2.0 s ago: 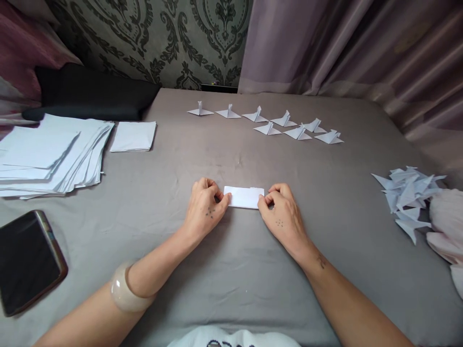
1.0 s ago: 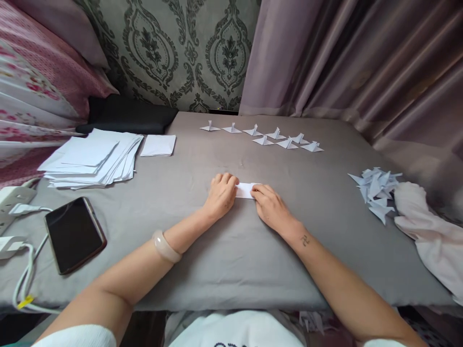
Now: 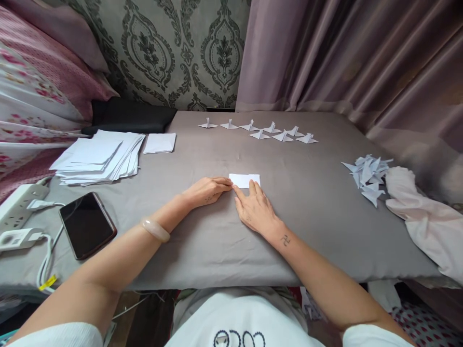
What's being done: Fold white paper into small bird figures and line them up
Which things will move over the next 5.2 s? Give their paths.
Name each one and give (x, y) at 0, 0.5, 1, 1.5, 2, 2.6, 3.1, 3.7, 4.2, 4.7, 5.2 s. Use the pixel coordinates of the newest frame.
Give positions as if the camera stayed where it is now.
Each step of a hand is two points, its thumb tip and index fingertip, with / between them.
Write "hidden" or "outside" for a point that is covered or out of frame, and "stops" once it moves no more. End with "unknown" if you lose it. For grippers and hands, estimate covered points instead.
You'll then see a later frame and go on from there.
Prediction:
folded white paper sheet: (245, 180) (245, 181) (256, 181) (246, 173) (248, 165) (243, 174) stops
left hand: (222, 189)/(234, 191) (229, 190)/(233, 193) (256, 187)/(250, 188) (246, 159)/(242, 170) (248, 172)/(249, 167) (247, 175)/(241, 169) (243, 184)/(247, 188) (240, 188)/(248, 187) (239, 191)/(247, 191) stops
right hand: (239, 199)/(236, 185) (261, 196)/(258, 191) (266, 166)/(261, 169) (262, 169)/(259, 158) (251, 172)/(254, 175) (251, 180)/(251, 185) (254, 185)/(250, 187) (251, 184)/(252, 188) (253, 189)/(256, 194) (255, 190)/(254, 194) (253, 189)/(252, 193)

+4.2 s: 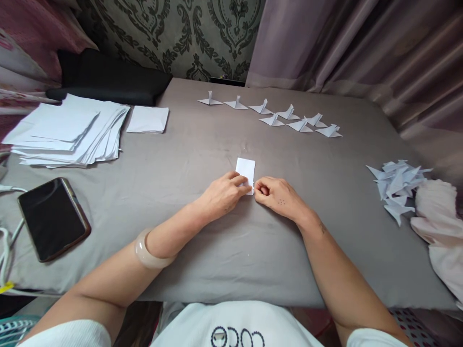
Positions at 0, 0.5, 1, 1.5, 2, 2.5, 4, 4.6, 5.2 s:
folded white paper sheet: (245, 173) (245, 173) (245, 172) (245, 173) (245, 174) (245, 174) (245, 173) (245, 177) (240, 209)
left hand: (241, 191)/(251, 191) (240, 193)/(251, 192) (241, 194)/(251, 192) (241, 193)/(249, 194) (242, 193)/(250, 194) (242, 193)/(251, 194) (249, 195)/(247, 194) (257, 193)/(252, 190) (256, 185)/(248, 187)
right hand: (258, 191)/(261, 197) (260, 193)/(258, 197) (258, 191)/(256, 195) (264, 196)/(254, 193) (264, 201)/(254, 199) (263, 199)/(254, 199) (261, 199)/(257, 195) (257, 190)/(255, 190) (259, 188)/(257, 192)

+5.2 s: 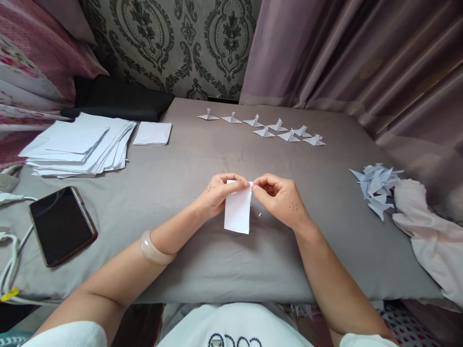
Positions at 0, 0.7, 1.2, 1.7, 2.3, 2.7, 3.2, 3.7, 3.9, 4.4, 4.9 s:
folded white paper sheet: (238, 207) (238, 209) (238, 210) (239, 210) (239, 210) (239, 180) (236, 173) (240, 164) (243, 163) (239, 181) (240, 184)
left hand: (251, 185)/(244, 188) (249, 187)/(245, 192) (250, 188)/(246, 192) (251, 188)/(246, 192) (248, 187)/(245, 189) (231, 170)/(224, 168) (228, 171)/(222, 165) (233, 171)/(232, 170) (239, 180)/(247, 184) (224, 186)/(238, 179) (232, 191)/(233, 193)
right hand: (254, 188)/(252, 192) (254, 190)/(251, 193) (254, 188)/(250, 190) (254, 190)/(251, 193) (264, 189)/(260, 192) (266, 211)/(263, 218) (253, 204)/(253, 208) (274, 219)/(270, 212) (263, 191)/(254, 176) (251, 189)/(239, 185) (250, 195)/(243, 184)

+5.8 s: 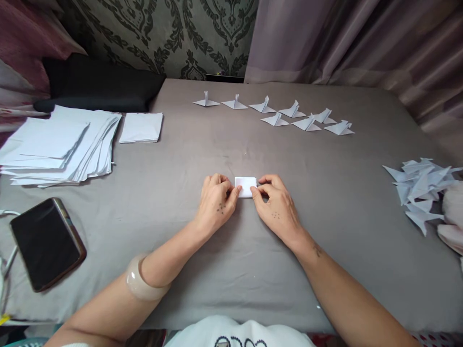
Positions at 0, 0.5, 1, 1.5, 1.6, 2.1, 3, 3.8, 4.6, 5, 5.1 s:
left hand: (239, 188)/(234, 197) (240, 185)/(233, 197) (239, 183)/(232, 195) (239, 183)/(233, 195) (239, 184)/(232, 195) (240, 183)/(240, 186) (234, 192)/(242, 186) (234, 192)/(242, 186) (239, 193)/(231, 175) (239, 196)/(234, 185) (239, 196)/(235, 186)
right hand: (254, 189)/(254, 196) (253, 187)/(257, 198) (253, 186)/(257, 197) (252, 186)/(257, 196) (252, 186)/(257, 196) (253, 191)/(244, 191) (241, 213)/(239, 203) (254, 217)/(246, 208) (262, 216)/(259, 200) (260, 218)/(258, 200) (247, 261)/(255, 230)

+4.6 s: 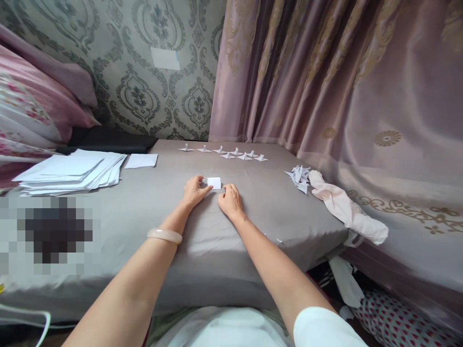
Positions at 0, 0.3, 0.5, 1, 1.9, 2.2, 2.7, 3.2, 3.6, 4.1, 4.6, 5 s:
folded white paper sheet: (214, 183) (215, 183) (215, 183) (221, 180) (214, 174) (214, 169) (213, 167) (213, 171) (212, 177) (211, 182) stops
left hand: (211, 187)/(205, 179) (212, 189)/(208, 185) (212, 189)/(209, 185) (212, 182)/(214, 183) (212, 175)/(208, 177) (213, 169)/(206, 168) (211, 171)/(207, 171) (210, 172)/(205, 171) (207, 175)/(209, 175) (203, 187)/(208, 184) (205, 184)/(205, 188) (206, 181)/(205, 185)
right hand: (226, 194)/(223, 189) (225, 194)/(223, 188) (220, 213)/(223, 199) (344, 253)/(342, 246) (213, 174)/(214, 170) (214, 171)/(216, 167) (219, 166)/(219, 167) (216, 175)/(219, 166) (218, 181)/(213, 181) (216, 187)/(213, 184) (216, 186)/(215, 185) (217, 182)/(216, 185)

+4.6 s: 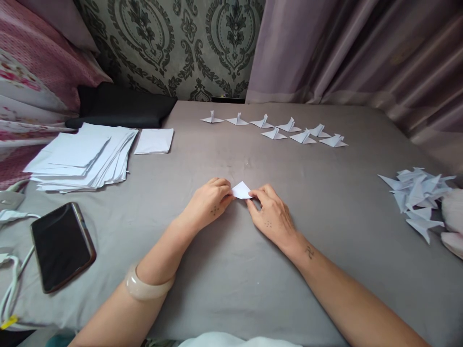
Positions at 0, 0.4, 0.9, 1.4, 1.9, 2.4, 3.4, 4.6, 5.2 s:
left hand: (232, 196)/(233, 199) (234, 190)/(233, 195) (233, 189)/(231, 193) (232, 188)/(230, 192) (232, 188)/(230, 193) (233, 189)/(228, 193) (233, 189)/(229, 189) (227, 190)/(225, 190) (231, 184)/(229, 188)
right hand: (249, 200)/(247, 195) (252, 193)/(249, 196) (250, 191)/(251, 196) (251, 190)/(252, 196) (251, 189)/(252, 196) (250, 189)/(255, 196) (242, 189)/(239, 185) (241, 198)/(244, 192) (244, 195)/(244, 194)

